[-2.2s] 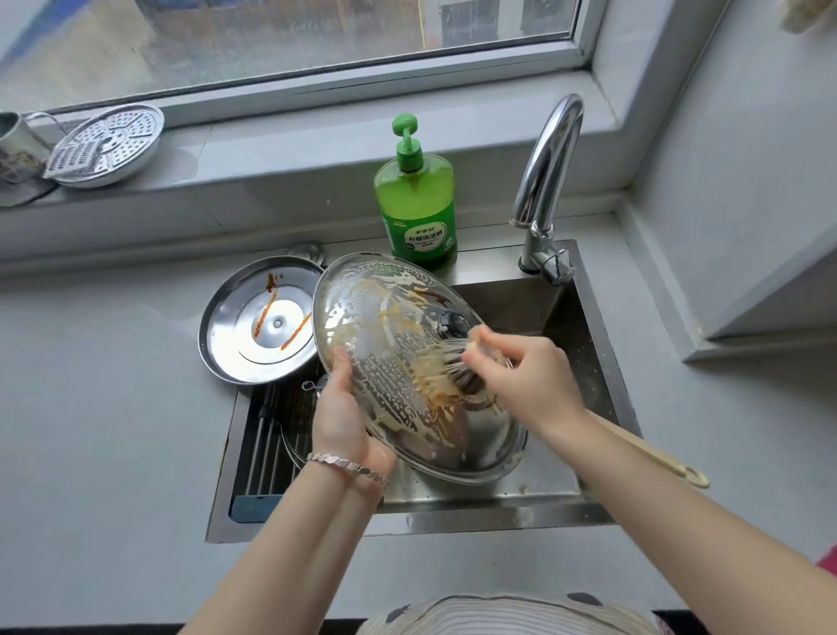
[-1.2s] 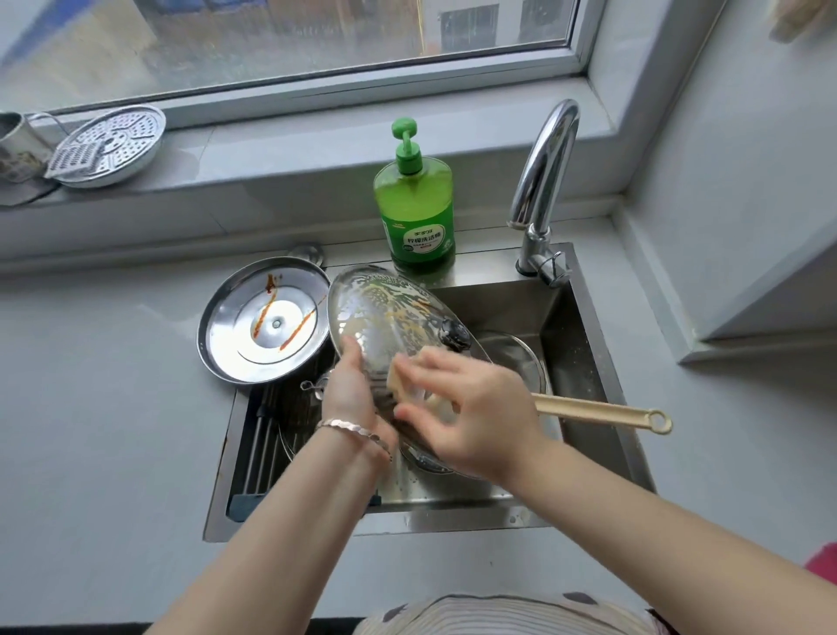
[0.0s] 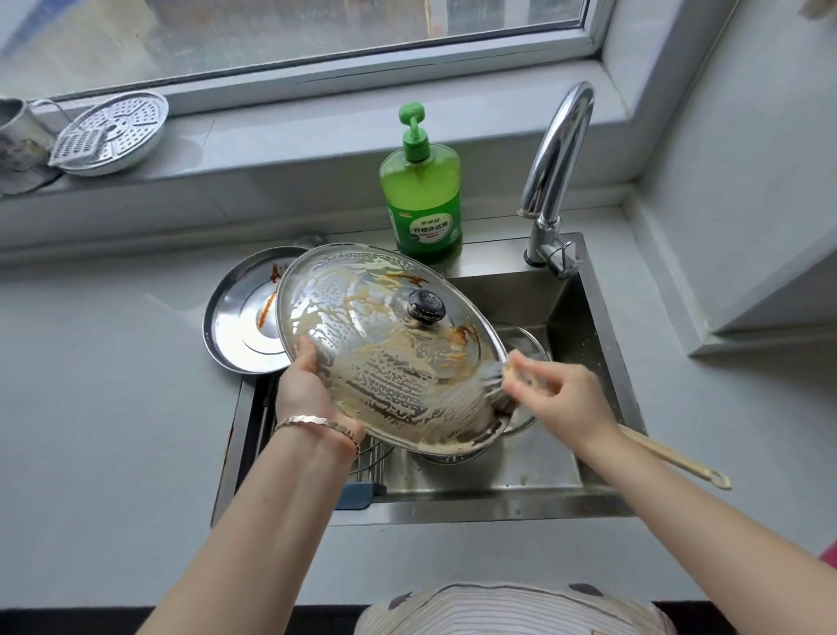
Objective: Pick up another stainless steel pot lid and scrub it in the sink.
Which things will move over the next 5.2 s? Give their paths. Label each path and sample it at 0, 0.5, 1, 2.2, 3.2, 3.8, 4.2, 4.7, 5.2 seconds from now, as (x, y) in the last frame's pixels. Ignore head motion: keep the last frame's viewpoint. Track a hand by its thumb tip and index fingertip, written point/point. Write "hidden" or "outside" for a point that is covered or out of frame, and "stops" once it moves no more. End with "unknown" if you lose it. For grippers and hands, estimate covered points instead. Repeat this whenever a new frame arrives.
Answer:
stainless steel pot lid with black knob: (395, 348) (403, 357) (419, 383) (411, 340) (417, 352) (408, 365) (388, 342) (403, 337) (418, 363)
long-handled beige dish brush: (602, 427) (565, 407) (624, 401) (573, 401) (540, 400) (607, 400) (603, 415) (605, 401) (600, 380)
left hand: (317, 331)/(349, 330) (325, 328)/(350, 346) (340, 342)/(369, 351) (351, 329)/(391, 329) (351, 323)/(401, 332) (323, 348)/(359, 347) (304, 338)/(335, 332) (310, 341)/(345, 331) (322, 350)/(361, 336)
right hand: (500, 377)/(504, 350) (459, 385)/(457, 347) (508, 362)/(508, 346) (478, 331)/(493, 295) (405, 406)/(402, 360) (488, 389)/(484, 351) (486, 384)/(485, 353) (503, 369)/(505, 339) (489, 348)/(490, 316)

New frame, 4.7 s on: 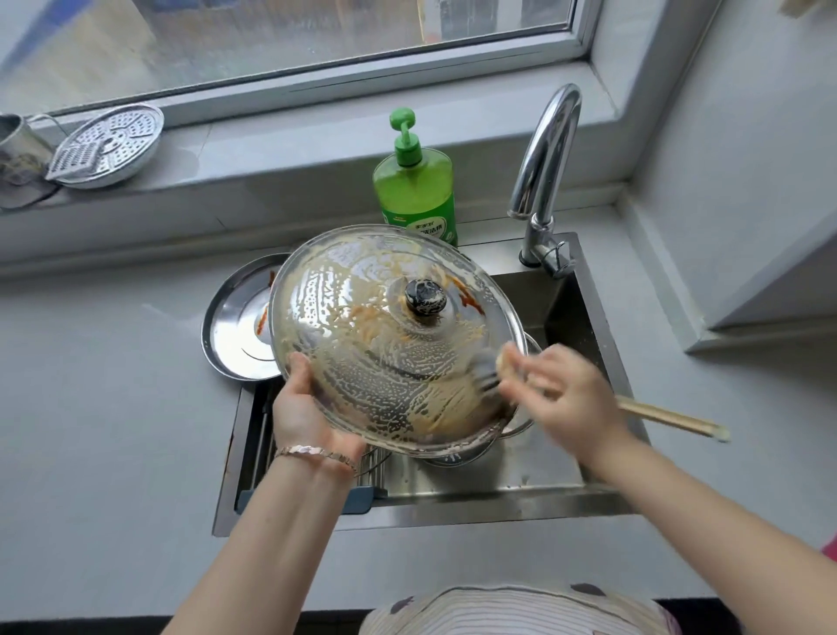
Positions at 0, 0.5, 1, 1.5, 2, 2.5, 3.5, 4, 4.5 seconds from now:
stainless steel pot lid with black knob: (398, 340) (415, 365) (417, 367) (414, 384) (382, 351) (413, 379) (409, 384) (480, 362) (441, 390)
long-handled beige dish brush: (599, 399) (594, 378) (601, 363) (596, 365) (610, 415) (604, 361) (546, 391) (632, 376) (606, 371)
left hand: (305, 346)/(340, 336) (317, 355)/(355, 340) (326, 340)/(363, 331) (328, 329)/(348, 359) (288, 319)/(317, 324) (324, 324)/(343, 350) (353, 341)/(365, 379) (461, 283)/(456, 318) (456, 281)/(446, 321)
right hand: (497, 370)/(499, 340) (484, 349)/(484, 318) (502, 319)/(497, 300) (503, 318)/(500, 303) (509, 353)/(505, 339) (513, 297)/(521, 266) (482, 343)/(478, 353) (597, 340)/(589, 362) (569, 339)/(564, 353)

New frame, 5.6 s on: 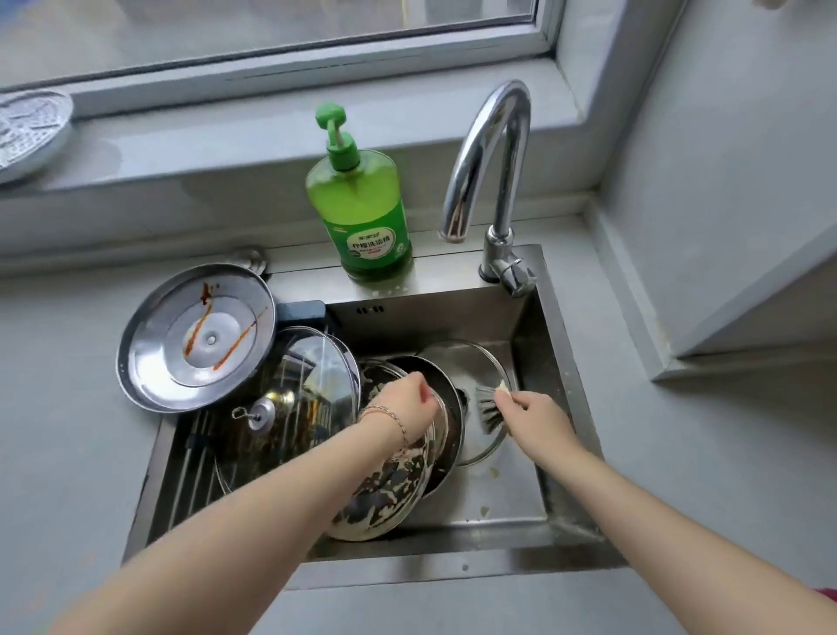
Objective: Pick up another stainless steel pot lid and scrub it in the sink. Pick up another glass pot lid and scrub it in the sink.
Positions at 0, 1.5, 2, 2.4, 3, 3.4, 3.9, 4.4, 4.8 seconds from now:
stainless steel pot lid with black knob: (377, 461) (360, 473) stops
long-handled beige dish brush: (536, 432) (398, 307) (400, 420) (383, 443) (373, 490) (385, 377) (450, 370) (512, 349) (469, 379)
glass pot lid with metal knob: (285, 416) (285, 416) (285, 416) (289, 418) (290, 431) (297, 410) (382, 487) (379, 444) (363, 450)
left hand: (433, 392)/(429, 398) (308, 115)/(298, 89) (225, 464)/(217, 458) (249, 390)/(260, 402) (254, 400)/(255, 421) (257, 394)/(256, 409) (332, 406)/(338, 452) (345, 352)/(365, 402) (342, 366)/(354, 416)
right hand: (497, 388)/(508, 424) (382, 211)/(359, 247) (386, 373)/(386, 417) (368, 395)/(370, 445) (332, 431)/(343, 437) (318, 370)/(313, 372) (390, 409)/(388, 391) (474, 350)/(503, 290) (416, 340)/(415, 317)

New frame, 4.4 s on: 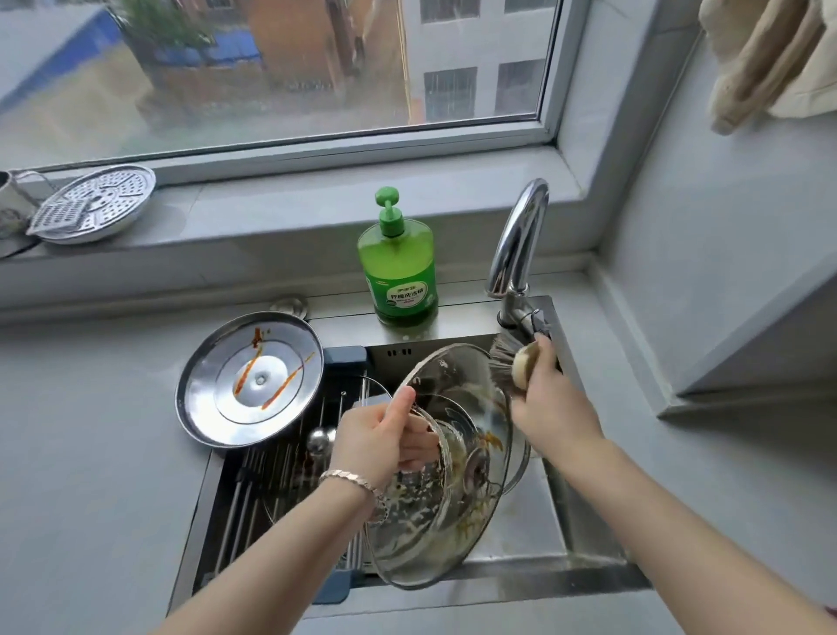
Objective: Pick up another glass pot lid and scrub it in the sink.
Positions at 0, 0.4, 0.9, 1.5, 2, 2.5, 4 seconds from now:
long-handled beige dish brush: (543, 386) (514, 409) (476, 457) (459, 489) (475, 412) (490, 488) (559, 480)
glass pot lid with metal knob: (441, 465) (430, 468) (434, 480) (415, 465) (417, 473) (418, 483) (389, 468)
left hand: (414, 386)/(428, 429) (413, 397)/(422, 439) (407, 416)/(421, 444) (362, 386)/(382, 426) (374, 391)/(395, 436) (343, 389)/(368, 427) (278, 387)/(288, 434)
right hand: (511, 387)/(532, 337) (470, 377)/(466, 359) (414, 427)/(412, 371) (401, 472)/(396, 406) (419, 359)/(420, 315) (376, 449)/(364, 387) (468, 433)/(488, 412)

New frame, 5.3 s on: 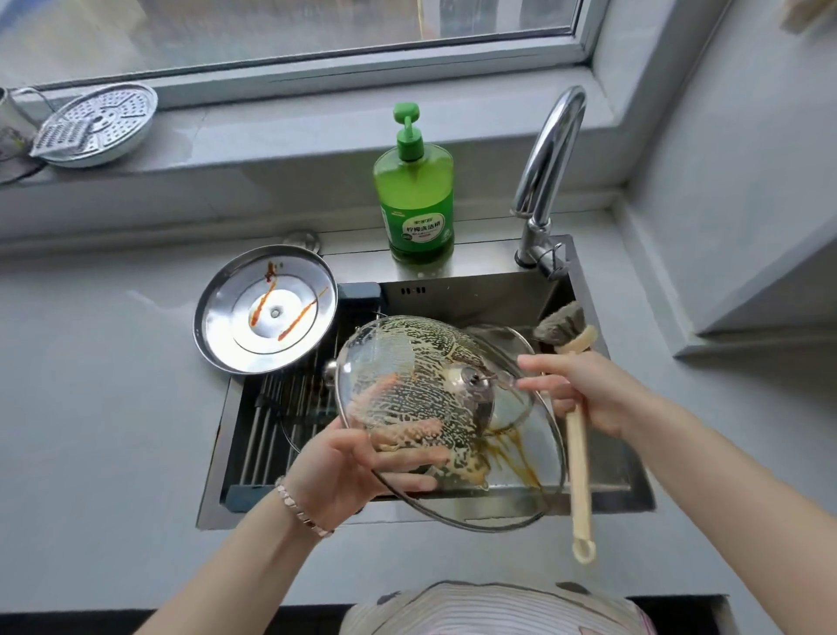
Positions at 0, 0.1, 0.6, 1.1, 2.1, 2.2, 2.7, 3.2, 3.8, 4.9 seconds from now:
long-handled beige dish brush: (577, 429) (615, 410) (593, 420) (589, 403) (556, 450) (539, 447) (578, 456) (569, 452) (602, 468) (595, 420)
glass pot lid with metal knob: (451, 422) (435, 422) (429, 421) (429, 411) (408, 399) (410, 400) (407, 402) (388, 398) hidden (386, 398)
left hand: (379, 473)/(412, 374) (369, 478)/(401, 374) (370, 483)/(405, 379) (380, 475)/(412, 377) (392, 462)/(404, 367) (388, 461)/(402, 368) (387, 470)/(402, 379) (358, 452)/(370, 373) unknown
right hand: (514, 355)/(522, 371) (528, 330)/(553, 336) (479, 365)/(469, 327) (472, 378)/(464, 352) (441, 423)/(426, 397) (426, 425)/(412, 392) (452, 484)/(424, 454) (453, 451)/(431, 418) (484, 449)/(463, 418) (485, 383)/(475, 364)

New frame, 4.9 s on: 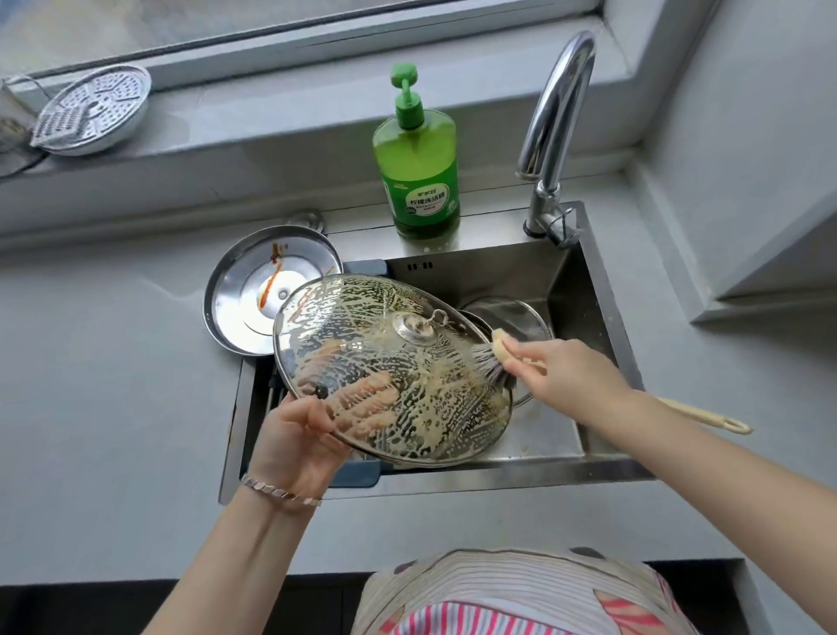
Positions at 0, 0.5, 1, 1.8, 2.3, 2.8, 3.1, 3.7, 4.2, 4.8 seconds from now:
long-handled beige dish brush: (608, 388) (609, 431) (589, 393) (517, 390) (611, 357) (616, 382) (573, 368) (587, 400) (587, 405) (538, 425)
glass pot lid with metal knob: (392, 371) (391, 363) (413, 385) (437, 374) (426, 359) (419, 365) (415, 369) (402, 356) (391, 352) (390, 352)
left hand: (347, 445)/(364, 353) (357, 431)/(355, 341) (320, 411)/(364, 345) (374, 357)/(417, 328) (395, 431)/(397, 320) (392, 445)/(413, 336) (376, 453)/(415, 346) (382, 441)/(398, 324) (376, 426)/(396, 339) (378, 425)/(404, 358)
right hand: (494, 353)/(483, 336) (505, 394)/(492, 360) (509, 359)/(523, 332) (464, 335)/(480, 350) (527, 330)/(554, 281) (496, 335)/(487, 316) (497, 343)/(490, 313) (476, 360)/(470, 329) (472, 366)/(462, 337) (426, 426)/(399, 370)

